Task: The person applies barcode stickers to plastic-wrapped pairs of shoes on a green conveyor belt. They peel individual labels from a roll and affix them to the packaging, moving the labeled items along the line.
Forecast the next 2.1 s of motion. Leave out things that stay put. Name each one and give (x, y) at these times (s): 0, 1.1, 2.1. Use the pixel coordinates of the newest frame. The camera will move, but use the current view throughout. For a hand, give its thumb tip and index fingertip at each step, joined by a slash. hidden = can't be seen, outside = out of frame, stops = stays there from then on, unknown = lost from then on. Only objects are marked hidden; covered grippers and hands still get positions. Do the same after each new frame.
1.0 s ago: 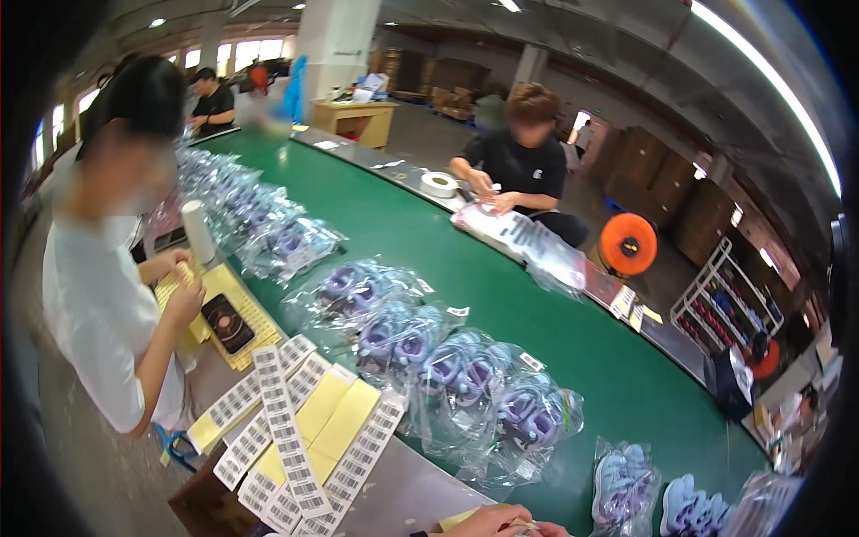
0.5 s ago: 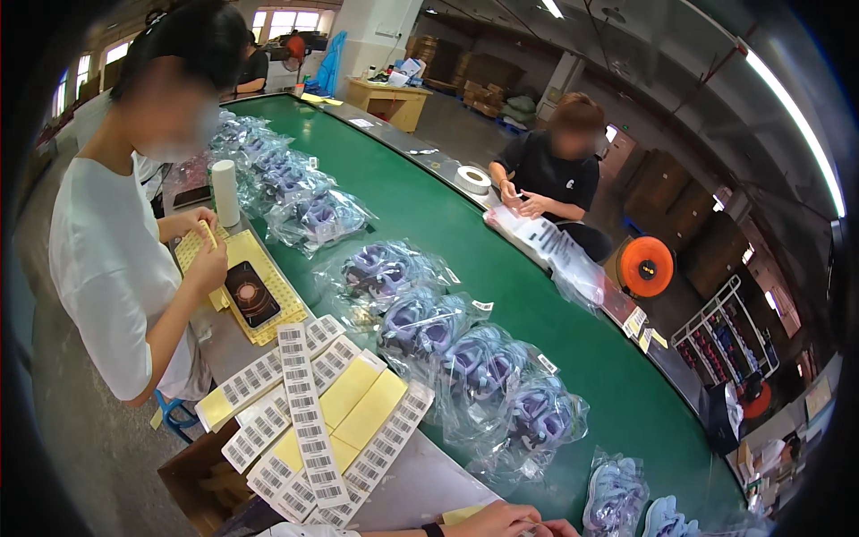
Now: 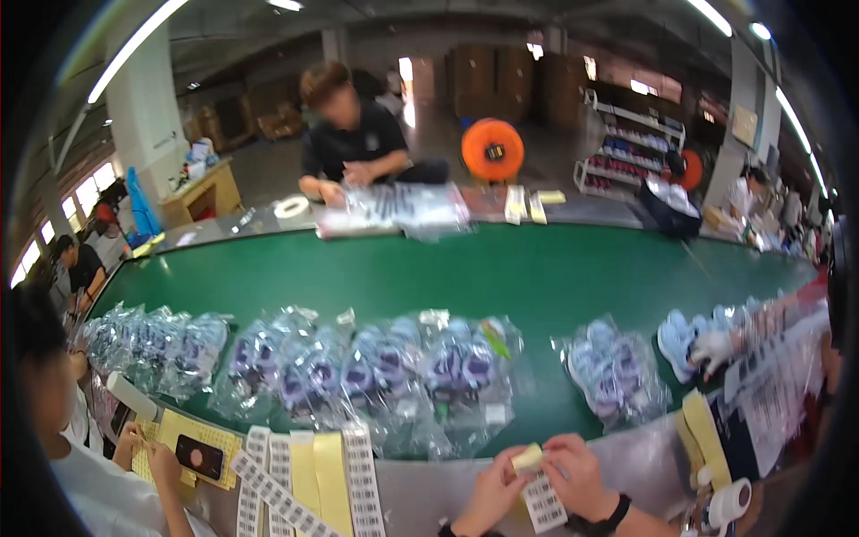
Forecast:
single white barcode sticker: hidden (525, 329) (496, 344)
right hand: (542, 465)/(546, 458) (510, 358)/(526, 338) (505, 343)/(518, 332)

